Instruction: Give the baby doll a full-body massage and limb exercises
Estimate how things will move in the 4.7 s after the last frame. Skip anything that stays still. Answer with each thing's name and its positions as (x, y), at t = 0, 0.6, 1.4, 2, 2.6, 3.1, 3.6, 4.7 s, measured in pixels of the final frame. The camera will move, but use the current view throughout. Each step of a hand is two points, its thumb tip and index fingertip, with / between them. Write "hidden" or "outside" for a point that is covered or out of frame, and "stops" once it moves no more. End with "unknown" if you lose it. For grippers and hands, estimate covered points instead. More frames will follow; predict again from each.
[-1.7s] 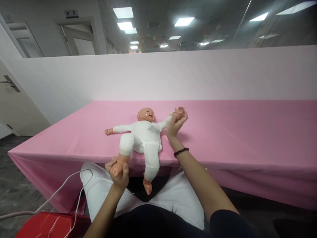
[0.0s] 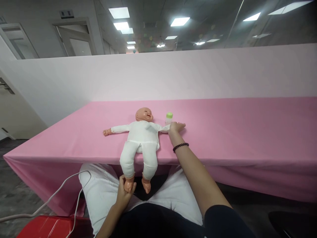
left hand: (135, 180)/(129, 177) (120, 178)/(122, 173) (118, 133)/(112, 128) (119, 122)/(113, 117) (134, 128)/(137, 122) (120, 121)/(118, 116) (117, 121)/(116, 118) unknown
right hand: (176, 125)/(181, 122) (167, 124)/(181, 117) (141, 183)/(148, 168) (163, 184)/(169, 177) (148, 140)/(151, 134) (169, 157)/(182, 152) (162, 183)/(169, 183) (171, 181)/(179, 178)

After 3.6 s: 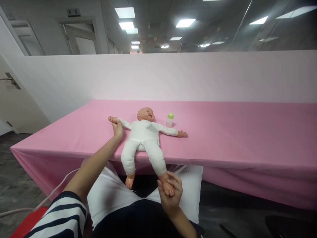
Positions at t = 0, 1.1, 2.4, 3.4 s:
right hand: (161, 180)/(167, 180) (169, 179)/(177, 176) (160, 172)/(168, 169) (145, 133)/(149, 127)

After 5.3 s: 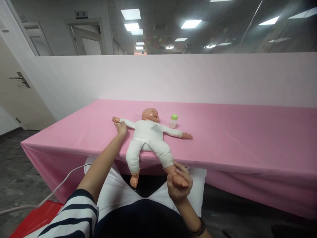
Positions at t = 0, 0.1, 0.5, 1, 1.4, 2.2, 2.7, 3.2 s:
left hand: (122, 120)/(116, 118) (122, 121)/(116, 119) (135, 124)/(134, 116) (138, 125)/(139, 117) (125, 120)/(121, 119) (138, 126)/(142, 120) (127, 120)/(121, 117) (126, 122)/(114, 119)
right hand: (167, 174)/(176, 171) (166, 180)/(173, 177) (158, 158)/(164, 152) (153, 142)/(158, 136) (159, 184)/(163, 184) (151, 138)/(154, 131) (163, 177)/(170, 174) (158, 182)/(164, 177)

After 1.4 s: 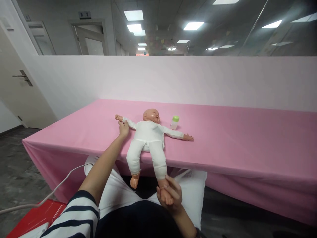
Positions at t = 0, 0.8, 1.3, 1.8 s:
left hand: (125, 120)/(122, 119) (138, 126)/(142, 120) (128, 120)/(121, 117) (127, 122)/(115, 118)
right hand: (159, 185)/(163, 185) (151, 138)/(155, 131) (164, 179)/(171, 176) (157, 183)/(164, 178)

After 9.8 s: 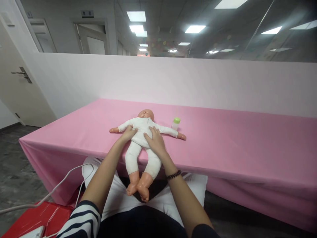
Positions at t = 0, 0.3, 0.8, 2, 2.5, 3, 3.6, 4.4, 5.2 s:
left hand: (137, 129)/(135, 127) (140, 135)/(143, 134) (146, 145)/(144, 141) (142, 130)/(142, 129) (142, 131)/(143, 134) (142, 127)/(143, 129) (144, 123)/(145, 121) (143, 121)/(143, 122) (146, 122)/(147, 122)
right hand: (145, 133)/(149, 127) (147, 138)/(144, 136) (146, 142)/(144, 142) (149, 132)/(146, 131) (149, 131)/(147, 134) (148, 129)/(146, 130) (147, 124)/(144, 122) (149, 122)/(147, 123) (151, 123)/(147, 124)

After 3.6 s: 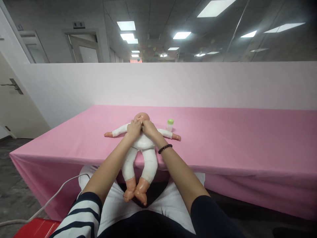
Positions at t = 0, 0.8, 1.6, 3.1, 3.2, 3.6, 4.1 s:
right hand: (142, 127)/(139, 125) (144, 125)/(142, 126) (146, 126)/(142, 126) (144, 132)/(141, 133) (142, 134)/(141, 133) (142, 134)/(140, 134) (144, 137)/(142, 139)

